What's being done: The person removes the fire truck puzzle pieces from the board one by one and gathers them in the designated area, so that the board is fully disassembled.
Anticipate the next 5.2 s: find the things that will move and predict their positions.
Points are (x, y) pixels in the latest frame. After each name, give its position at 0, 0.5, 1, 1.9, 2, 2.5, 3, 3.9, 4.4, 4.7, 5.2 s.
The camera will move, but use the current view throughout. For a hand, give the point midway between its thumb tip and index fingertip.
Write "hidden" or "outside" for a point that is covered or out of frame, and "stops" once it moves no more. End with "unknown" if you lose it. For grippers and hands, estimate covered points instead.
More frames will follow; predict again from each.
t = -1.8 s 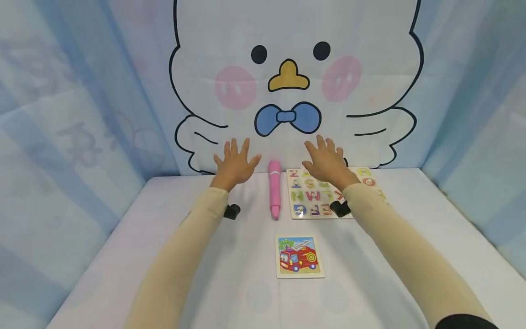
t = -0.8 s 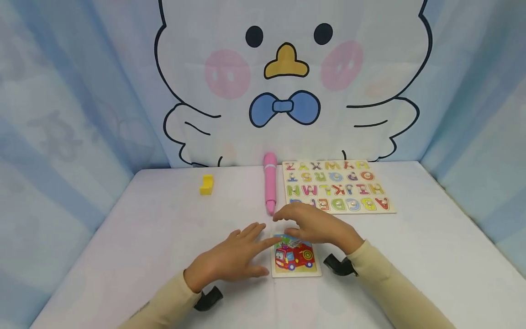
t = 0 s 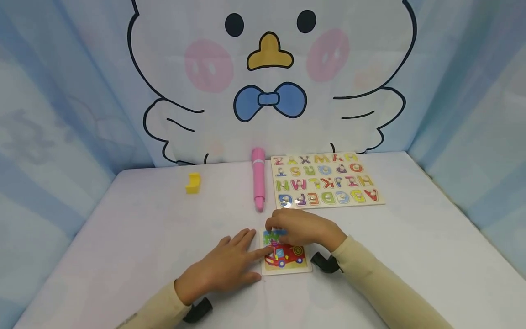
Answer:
green tree corner puzzle piece: (271, 239) (270, 238) (270, 238) (270, 238) (270, 238) (270, 237) (271, 236) (275, 230) (309, 221) (310, 227) (312, 225)
right hand: (274, 237) (273, 238) (269, 239) (268, 237) (268, 237) (270, 236) (268, 235) (275, 226) (307, 220) (311, 224) (312, 221)

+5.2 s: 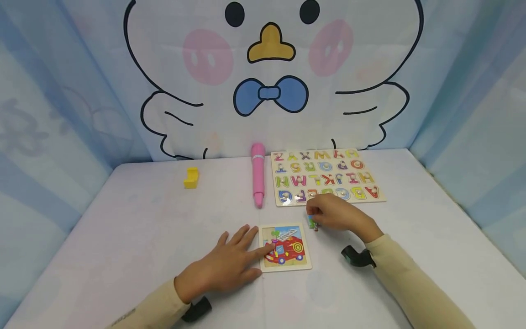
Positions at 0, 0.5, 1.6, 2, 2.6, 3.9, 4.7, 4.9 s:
right hand: (312, 218) (312, 219) (304, 220) (281, 229) (275, 235) (280, 234) stops

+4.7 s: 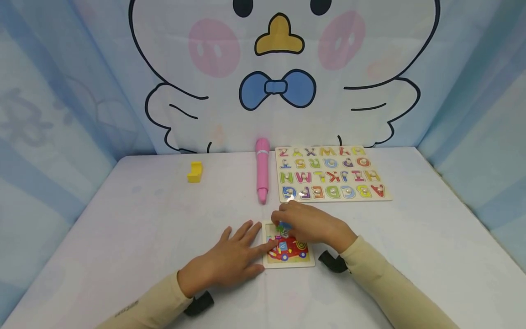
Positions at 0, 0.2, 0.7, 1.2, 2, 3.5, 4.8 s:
tree and ladder edge puzzle piece: (284, 228) (283, 227) (285, 225) (285, 223) (309, 205) (332, 218) hidden
right hand: (282, 231) (283, 229) (281, 230) (283, 228) (308, 207) (332, 219) (312, 214)

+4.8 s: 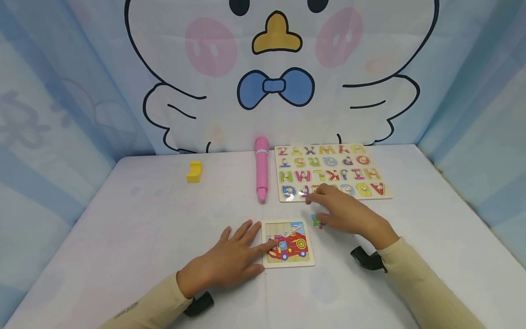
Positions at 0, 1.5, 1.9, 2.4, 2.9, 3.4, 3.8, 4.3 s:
blue sky corner puzzle piece: (298, 228) (298, 228) (299, 225) (318, 215) (354, 217) stops
right hand: (312, 213) (296, 228) (295, 227) (320, 215) (355, 214) stops

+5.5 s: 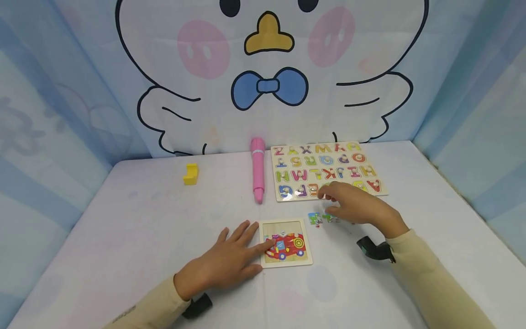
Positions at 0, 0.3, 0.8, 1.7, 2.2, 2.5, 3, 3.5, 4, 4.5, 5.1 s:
fire truck face puzzle piece: (272, 241) (272, 241) (272, 241) (270, 243) (269, 242) (269, 241) (272, 234) (309, 219) (322, 240) stops
right hand: (322, 207) (290, 228) (279, 243) (271, 243) (267, 238) (269, 240) (272, 233) (308, 221) (320, 238) stops

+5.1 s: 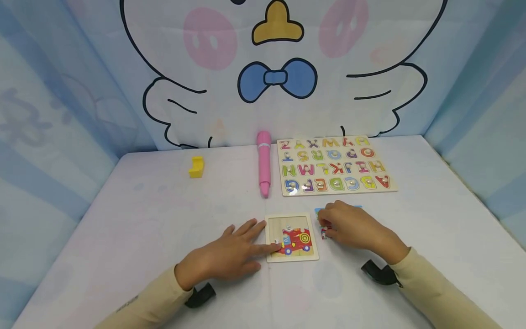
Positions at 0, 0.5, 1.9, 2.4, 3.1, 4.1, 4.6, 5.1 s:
red truck window puzzle piece: (291, 238) (291, 238) (290, 237) (290, 237) (289, 235) (348, 234) stops
right hand: (325, 232) (321, 224) (288, 235) (287, 235) (287, 235) (346, 228) (340, 226) (339, 228)

